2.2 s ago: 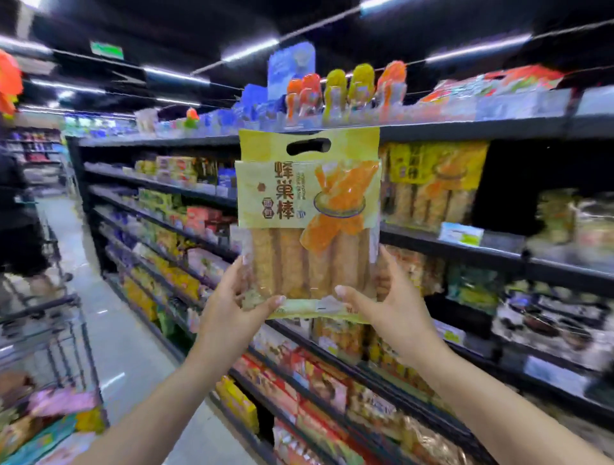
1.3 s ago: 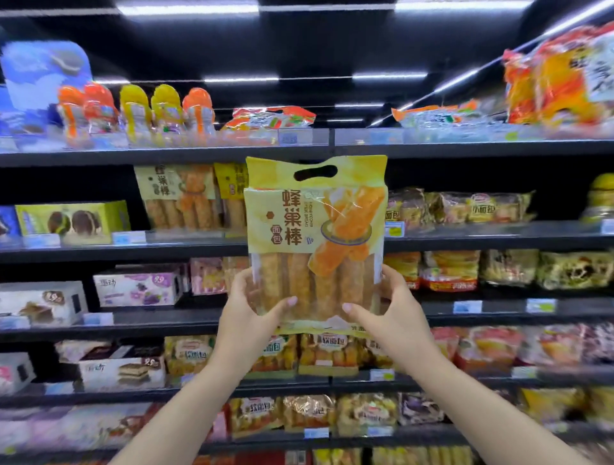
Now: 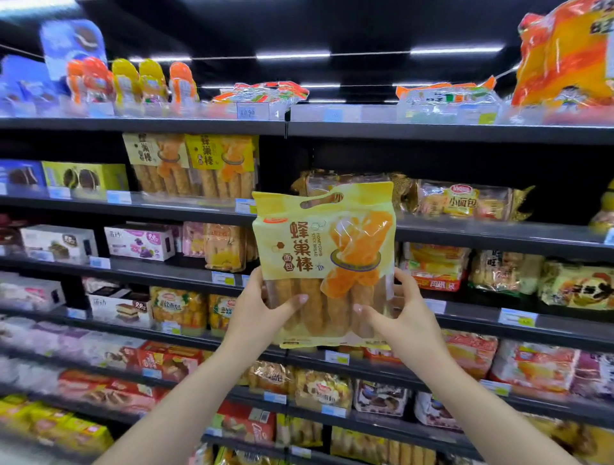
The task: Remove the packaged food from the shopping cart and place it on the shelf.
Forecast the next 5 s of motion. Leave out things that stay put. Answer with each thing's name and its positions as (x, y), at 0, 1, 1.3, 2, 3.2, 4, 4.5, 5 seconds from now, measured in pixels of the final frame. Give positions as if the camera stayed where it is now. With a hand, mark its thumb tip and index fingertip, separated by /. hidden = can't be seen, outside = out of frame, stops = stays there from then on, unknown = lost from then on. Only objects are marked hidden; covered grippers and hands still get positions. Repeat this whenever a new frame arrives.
pale yellow bag of honeycomb stick bread: (326, 266) (191, 175) (179, 171) (121, 155) (143, 162) (154, 166) stops
left hand: (306, 291)/(282, 262) (172, 196)/(158, 174) (162, 192)/(144, 171) (106, 175)/(87, 155) (128, 171)/(128, 164) (146, 175)/(128, 154) (146, 176)/(136, 151) (147, 180)/(141, 159)
right hand: (356, 302)/(384, 265) (208, 206)/(233, 177) (196, 200)/(223, 170) (134, 184)/(152, 157) (149, 175)/(173, 157) (167, 179)/(174, 156) (160, 185)/(170, 164) (152, 182)/(168, 164)

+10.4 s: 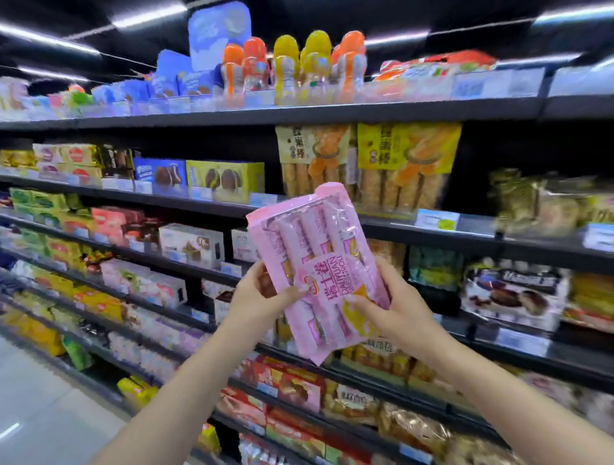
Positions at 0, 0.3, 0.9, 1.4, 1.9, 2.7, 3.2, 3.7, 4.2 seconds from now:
pink Swiss roll packet: (319, 273) (382, 274) (470, 429) outside outside (279, 376) (294, 318) (304, 297) (292, 269)
left hand: (304, 290)/(293, 268) (363, 292)/(356, 265) (444, 427)/(438, 374) outside outside/(513, 462) (256, 379)/(250, 350) (278, 320)/(268, 301) (294, 310)/(284, 285) (281, 275)/(277, 259)
right hand: (346, 296)/(354, 254) (407, 303)/(435, 248) (490, 442)/(609, 377) outside outside (302, 381)/(347, 324) (309, 335)/(320, 303) (321, 306)/(328, 290) (294, 285)/(315, 244)

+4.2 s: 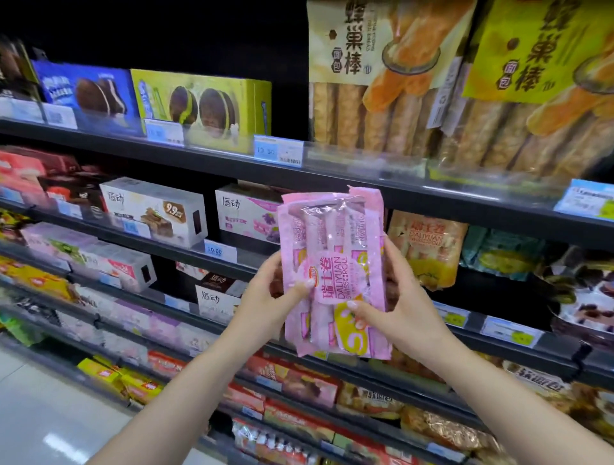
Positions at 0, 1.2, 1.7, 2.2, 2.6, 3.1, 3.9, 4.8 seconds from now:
pink Swiss roll packet: (335, 273) (247, 278) (317, 259) (288, 273) (312, 212) (356, 234) (350, 235) (356, 231)
left hand: (314, 282)/(303, 251) (233, 256)/(237, 252) (301, 284)/(294, 254) (269, 312)/(261, 267) (291, 242)/(275, 220) (330, 240)/(326, 231) (330, 220)/(320, 225) (312, 264)/(307, 236)
right hand: (343, 305)/(374, 232) (276, 285)/(285, 248) (335, 276)/(351, 247) (307, 311)/(330, 246) (334, 252)/(350, 216) (366, 254)/(376, 245) (359, 252)/(380, 219) (352, 277)/(355, 248)

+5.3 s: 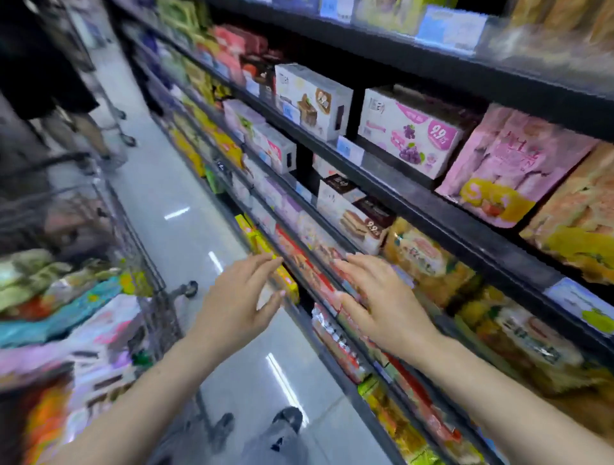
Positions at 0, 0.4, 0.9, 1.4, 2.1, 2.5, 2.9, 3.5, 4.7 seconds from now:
pink Swiss roll packet: (34, 359) (34, 359) (34, 359) (34, 359) (24, 372) (5, 387) outside outside (492, 304)
left hand: (282, 292)/(278, 267) (74, 417)/(70, 385) outside outside outside outside outside outside (429, 356)/(440, 296)
right hand: (338, 291)/(337, 267) (151, 374)/(153, 345) outside (9, 353)/(9, 332) (71, 352)/(67, 335) (62, 357)/(65, 339) outside/(10, 381) outside (533, 415)/(592, 349)

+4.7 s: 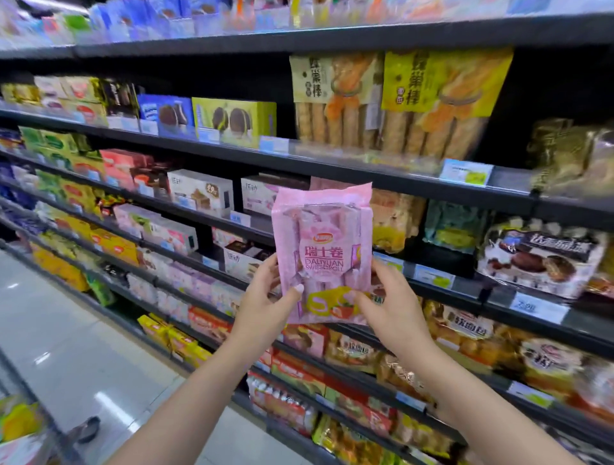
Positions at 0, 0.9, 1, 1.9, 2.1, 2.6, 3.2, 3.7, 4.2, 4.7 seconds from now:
pink Swiss roll packet: (323, 254) (327, 198) (326, 202) (326, 210) (324, 209) (323, 205) (323, 205) hidden hidden hidden
left hand: (303, 283)/(296, 252) (302, 210)/(301, 197) (300, 212)/(301, 200) (310, 201)/(311, 199) (309, 202)/(309, 197) (287, 232)/(287, 216) (203, 371)/(190, 358) outside outside outside
right hand: (349, 290)/(355, 253) (335, 221)/(341, 202) (332, 224)/(343, 208) (338, 213)/(346, 211) (335, 219)/(346, 209) (326, 239)/(331, 223) (245, 349)/(240, 336) (87, 448)/(89, 429) outside (13, 436)/(4, 429)

